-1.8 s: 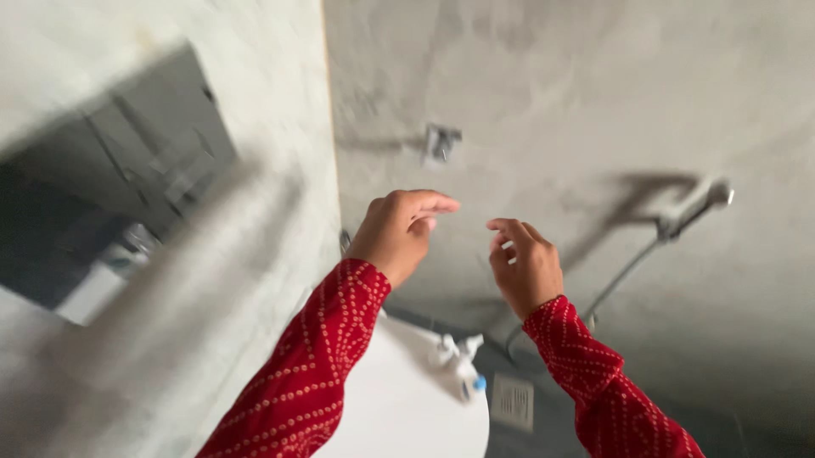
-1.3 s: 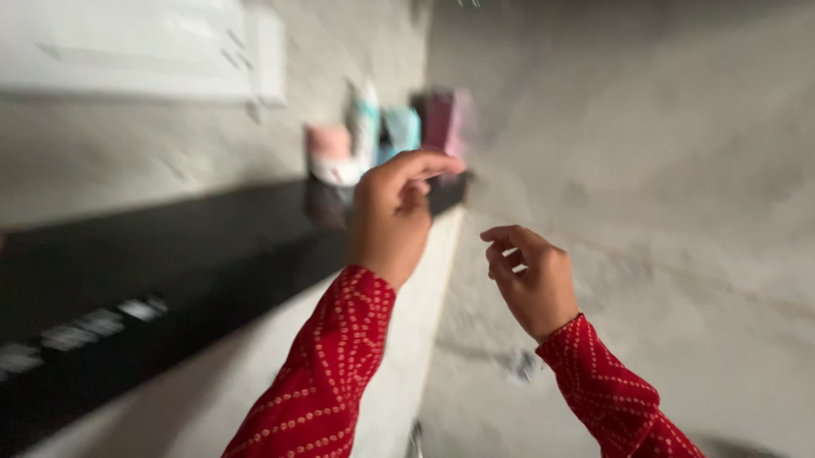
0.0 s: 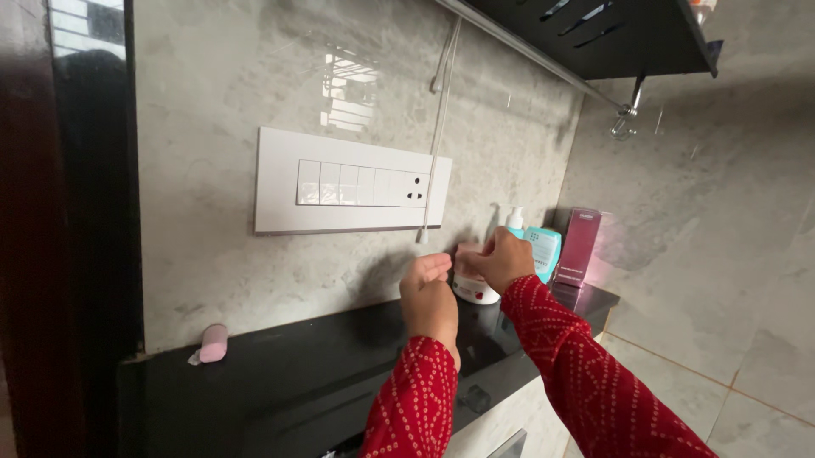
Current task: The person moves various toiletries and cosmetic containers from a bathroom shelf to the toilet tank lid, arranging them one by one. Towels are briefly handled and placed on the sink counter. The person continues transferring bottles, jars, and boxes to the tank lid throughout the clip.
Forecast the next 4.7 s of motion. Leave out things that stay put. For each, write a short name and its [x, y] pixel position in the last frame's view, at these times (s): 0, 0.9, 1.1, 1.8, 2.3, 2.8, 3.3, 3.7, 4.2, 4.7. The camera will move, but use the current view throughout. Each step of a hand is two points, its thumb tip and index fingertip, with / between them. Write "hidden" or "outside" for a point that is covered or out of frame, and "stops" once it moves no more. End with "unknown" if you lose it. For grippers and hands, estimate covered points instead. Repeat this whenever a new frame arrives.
small pink jar: [470, 262] [622, 362] outside outside outside outside outside outside outside hidden
left hand: [435, 284]/[448, 257] [585, 314]/[597, 333] outside outside outside outside outside outside outside [589, 359]/[613, 354]
right hand: [464, 255]/[492, 256] [629, 371]/[628, 307] outside/[710, 441] outside outside outside outside outside outside outside/[783, 426]

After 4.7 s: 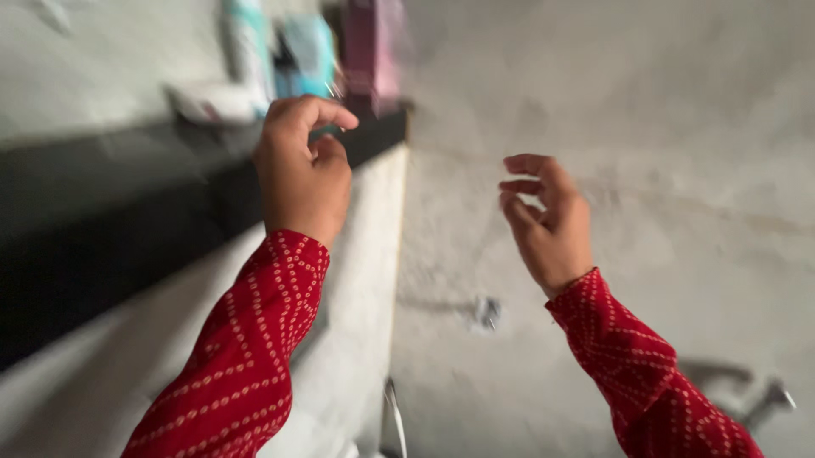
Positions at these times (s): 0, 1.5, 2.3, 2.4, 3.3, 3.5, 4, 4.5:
white cream tub with red and green label: [218, 103] [249, 117] [261, 98] [230, 72] [222, 62] [212, 66] [194, 46] [186, 50]
left hand: [325, 144]/[346, 129] [234, 103]/[195, 84] [238, 89]/[208, 60] [177, 67]/outside outside outside outside outside
right hand: [507, 195]/[509, 164] [261, 101]/[270, 96] [228, 143]/[275, 80] [201, 118]/[257, 52] [185, 103]/[248, 46] [176, 109]/[240, 53] [152, 87]/[225, 28] [144, 94]/[221, 31]

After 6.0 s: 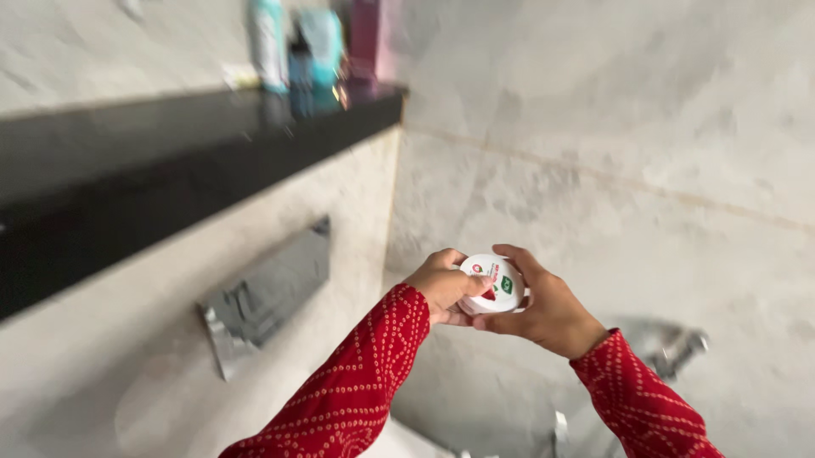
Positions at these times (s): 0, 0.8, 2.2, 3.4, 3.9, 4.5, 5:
white cream tub with red and green label: [492, 284] outside outside hidden hidden hidden hidden
left hand: [489, 279]/[477, 268] outside outside [449, 176]/[458, 143] [314, 17]/outside [217, 58]/[220, 32] [231, 61]/[229, 20]
right hand: [479, 326]/[491, 248] outside/[470, 457] outside [457, 176]/[455, 155] [356, 49]/[359, 24] [292, 35]/[307, 4] [256, 38]/[293, 9]

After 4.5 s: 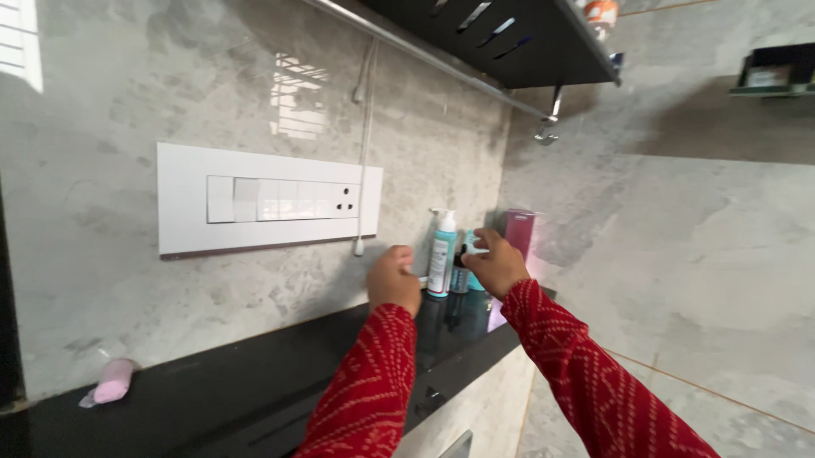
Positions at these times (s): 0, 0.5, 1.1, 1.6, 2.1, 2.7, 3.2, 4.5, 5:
teal and white pump bottle: [442, 258] [439, 257] [498, 275] [617, 392] outside outside outside outside outside
left hand: [401, 271]/[407, 252] [416, 281]/[421, 250] [463, 283]/[452, 246] [631, 439]/[622, 387] outside outside outside outside [603, 451]/[619, 446]
right hand: [465, 257]/[478, 231] [430, 251]/[461, 228] [499, 262]/[502, 249] [623, 376]/[612, 353] outside outside outside outside outside/[652, 448]

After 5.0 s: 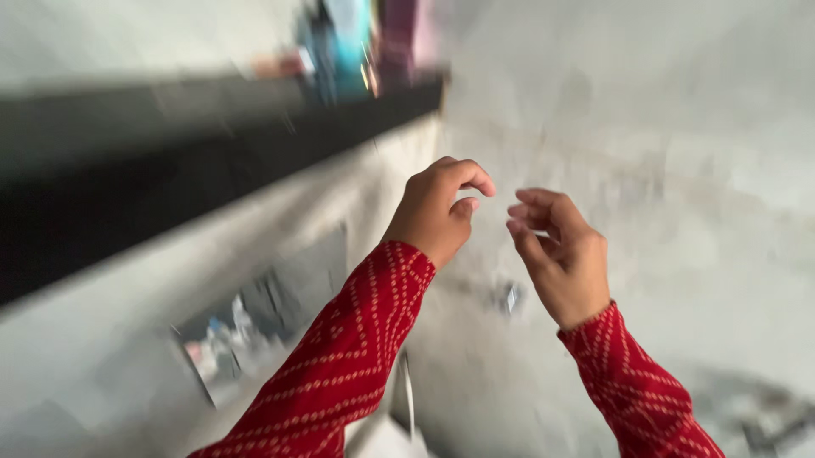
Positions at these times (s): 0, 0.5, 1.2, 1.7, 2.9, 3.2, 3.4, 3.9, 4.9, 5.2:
wide teal squeeze bottle: [349, 36] [349, 36] [361, 23] [377, 17] [558, 350] [516, 444] outside outside outside outside
left hand: [468, 204]/[485, 195] outside [299, 12]/outside [304, 1]/outside [552, 338]/[551, 313] [495, 407]/[503, 389] [457, 439]/[468, 423] outside outside outside
right hand: [516, 224]/[522, 197] [464, 20]/outside outside outside [569, 349]/[561, 315] [520, 445]/[524, 417] outside outside outside outside

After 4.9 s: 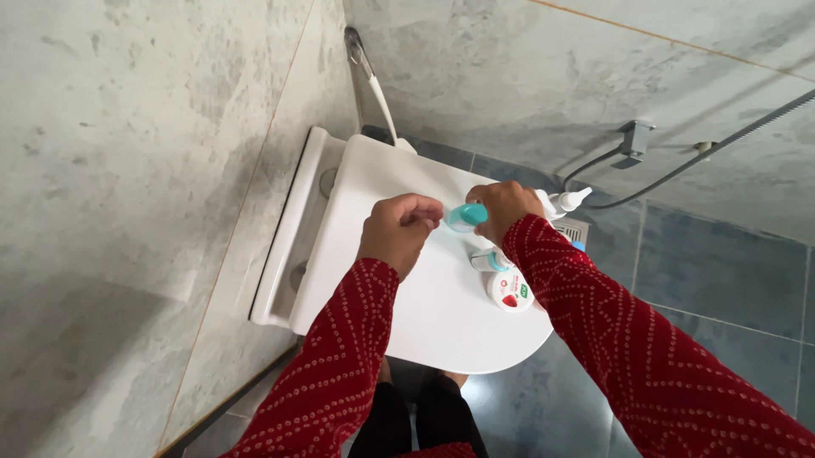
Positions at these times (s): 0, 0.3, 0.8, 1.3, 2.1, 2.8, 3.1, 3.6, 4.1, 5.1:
left hand: [428, 221]/[440, 213] [434, 217]/[445, 208] [436, 208]/[451, 200] [465, 160]/[483, 146] unknown
right hand: [477, 234]/[471, 207] [475, 237]/[471, 213] [478, 244]/[468, 208] [468, 203]/[473, 174] unknown

